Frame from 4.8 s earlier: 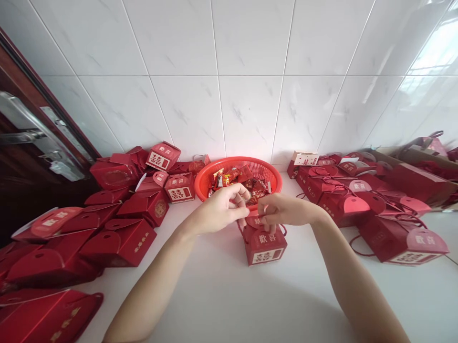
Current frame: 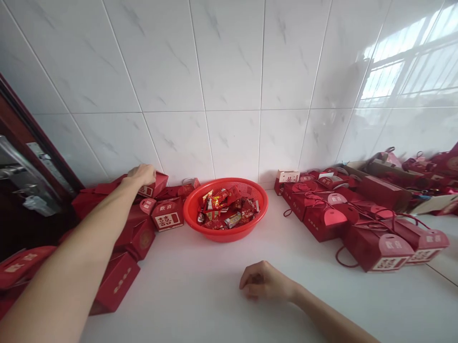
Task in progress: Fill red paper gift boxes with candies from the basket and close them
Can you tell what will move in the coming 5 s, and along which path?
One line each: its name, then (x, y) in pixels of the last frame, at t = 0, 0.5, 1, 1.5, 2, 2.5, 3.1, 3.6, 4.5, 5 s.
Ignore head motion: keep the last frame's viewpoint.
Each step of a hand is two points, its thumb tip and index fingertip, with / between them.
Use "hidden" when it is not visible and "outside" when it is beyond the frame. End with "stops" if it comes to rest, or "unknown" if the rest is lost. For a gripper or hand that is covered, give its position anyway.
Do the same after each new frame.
red gift box with white interior: (152, 184) (217, 193) (256, 273) (246, 267) (242, 267) (240, 274) (239, 274) (240, 275) (229, 276) (227, 276)
left hand: (170, 173)/(167, 170) (188, 179)/(190, 185) (233, 266)/(240, 278) (228, 270)/(230, 260) (224, 286)/(231, 251) (228, 263)/(220, 270) (215, 249)/(208, 260) (217, 246)/(223, 249) (218, 264)/(218, 252) (213, 219)/(214, 220)
right hand: (247, 294)/(242, 293) (256, 252)/(256, 255) (262, 250)/(259, 243) (263, 247)/(260, 238) (263, 245)/(254, 240) (261, 249)/(254, 234) (259, 276)/(256, 264) (261, 257)/(269, 272) (239, 248)/(237, 243) (240, 208)/(241, 213)

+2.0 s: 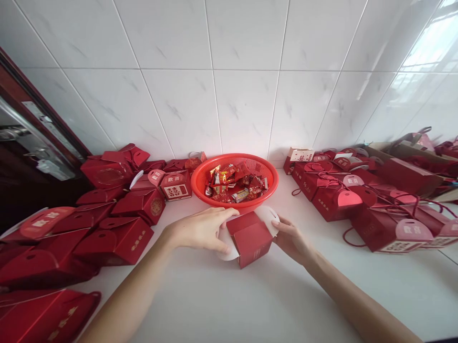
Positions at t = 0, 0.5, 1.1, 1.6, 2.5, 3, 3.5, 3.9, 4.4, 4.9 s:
red gift box with white interior: (249, 237) (247, 243) (246, 244) (247, 244) (236, 244) stops
left hand: (232, 253)/(238, 222) (236, 233)/(228, 238) (223, 220)/(216, 229) (225, 217)/(231, 221) (226, 233)/(225, 223) (221, 191)/(222, 193) unknown
right hand: (271, 219)/(261, 215) (269, 223)/(262, 209) (265, 247)/(264, 236) (270, 230)/(276, 244) (248, 221)/(244, 216) (250, 182)/(250, 188) (248, 177)/(250, 181) (248, 175)/(249, 177) (252, 182)/(246, 174) (242, 181)/(243, 180)

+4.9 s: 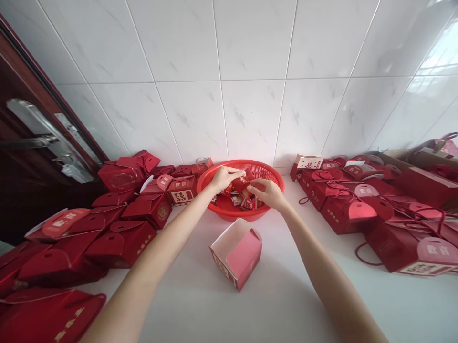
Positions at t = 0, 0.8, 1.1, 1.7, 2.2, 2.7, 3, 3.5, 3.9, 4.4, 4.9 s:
bunch of red wrapped candies: (245, 187) (256, 181) (257, 180) (262, 175) (270, 176) stops
left hand: (248, 173)/(249, 177) (253, 183)/(251, 177) (254, 182)/(252, 175) (246, 173)/(247, 175) (245, 198)/(249, 184) (247, 197)/(242, 186) (247, 184)/(239, 187) (240, 191)/(241, 192) (239, 192)/(240, 193) (244, 203)/(247, 192) (254, 203)/(257, 197)
right hand: (247, 188)/(248, 187) (258, 186)/(259, 176) (254, 179)/(257, 180) (259, 171)/(262, 173) (269, 167)/(271, 169) stops

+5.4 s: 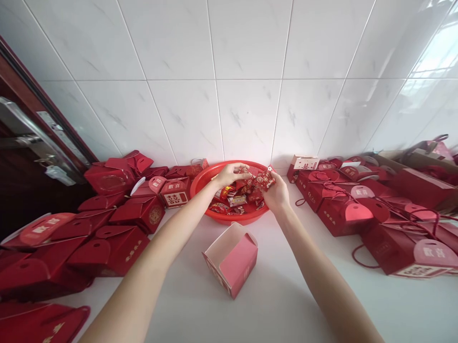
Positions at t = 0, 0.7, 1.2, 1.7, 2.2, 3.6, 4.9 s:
left hand: (253, 176)/(250, 171) (246, 185)/(243, 190) (243, 197)/(250, 190) (254, 203)/(254, 194) (251, 179)/(249, 185) (250, 198)/(252, 198) (248, 161)/(247, 165)
right hand: (267, 171)/(268, 170) (265, 171)/(266, 171) (267, 171)/(266, 172) (267, 171)/(267, 172) (267, 171)/(268, 173) (268, 172)/(267, 173) (257, 173)/(258, 178)

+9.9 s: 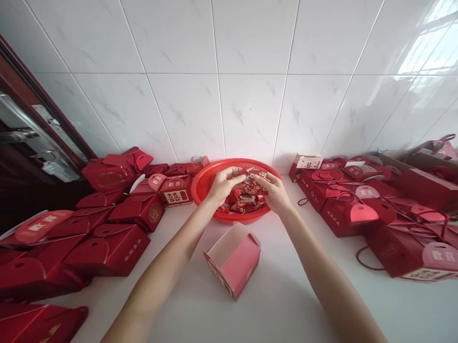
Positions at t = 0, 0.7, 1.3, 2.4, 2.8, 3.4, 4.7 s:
bunch of red wrapped candies: (253, 182) (263, 178) (263, 179) (265, 180) (264, 180) (264, 180) (254, 182)
left hand: (249, 176)/(245, 173) (249, 179)/(251, 183) (226, 194)/(232, 197) (253, 207)/(258, 206) (258, 191)/(257, 185) (249, 209)/(250, 205) (249, 180)/(247, 173)
right hand: (255, 175)/(254, 174) (263, 169)/(264, 172) (264, 169)/(264, 171) (265, 168)/(268, 171) (265, 169)/(267, 173) (264, 170)/(266, 172) (257, 171)/(255, 174)

